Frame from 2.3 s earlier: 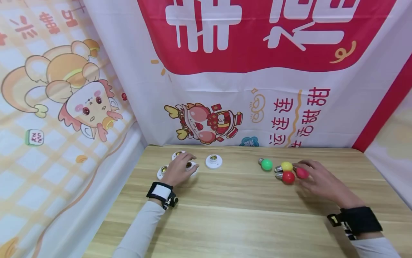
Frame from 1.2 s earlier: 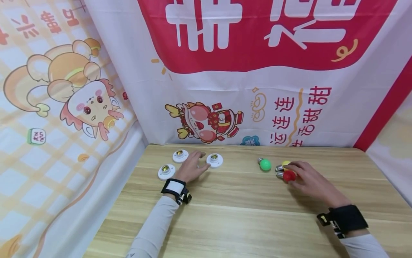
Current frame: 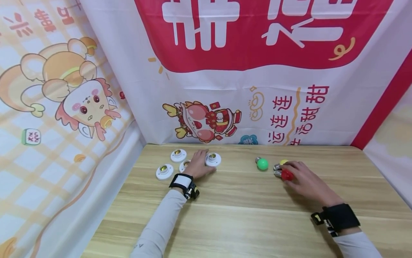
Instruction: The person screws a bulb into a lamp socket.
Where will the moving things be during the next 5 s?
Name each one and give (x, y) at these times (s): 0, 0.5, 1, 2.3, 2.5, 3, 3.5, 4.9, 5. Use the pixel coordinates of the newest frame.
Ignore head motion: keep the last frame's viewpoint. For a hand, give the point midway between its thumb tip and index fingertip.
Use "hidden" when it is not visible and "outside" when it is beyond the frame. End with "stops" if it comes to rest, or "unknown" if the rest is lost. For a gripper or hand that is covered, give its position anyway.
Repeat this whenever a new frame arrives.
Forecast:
white round lamp socket: (213, 159) (213, 159) (214, 159) (219, 160) (221, 160) (226, 162) (232, 162) (241, 165) (241, 165)
left hand: (209, 158) (211, 158) (212, 158) (218, 160) (220, 161) (225, 163) (230, 164) (241, 166) (241, 166)

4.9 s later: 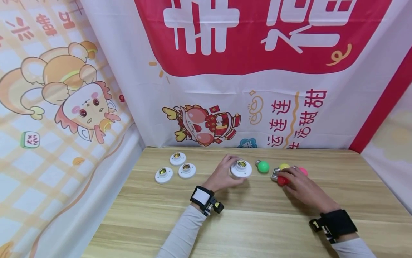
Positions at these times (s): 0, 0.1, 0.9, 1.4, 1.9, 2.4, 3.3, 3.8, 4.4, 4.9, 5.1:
white round lamp socket: (241, 168) (241, 168) (244, 169) (246, 170) (246, 170) (246, 171) (246, 170) (246, 171) stops
red light bulb: (282, 180) (282, 180) (282, 181) (281, 180) (279, 178) (282, 177) (281, 173) (278, 169) (272, 166) (264, 164) (262, 164)
right hand: (276, 180) (276, 180) (276, 181) (276, 179) (275, 178) (274, 178) (275, 173) (273, 169) (267, 167) (260, 165) (258, 165)

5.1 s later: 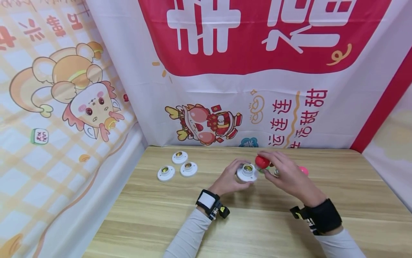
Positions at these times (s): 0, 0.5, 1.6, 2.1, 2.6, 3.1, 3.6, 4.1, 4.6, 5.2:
red light bulb: (262, 162) (255, 162) (253, 165) stops
right hand: (258, 163) (252, 163) (249, 166) stops

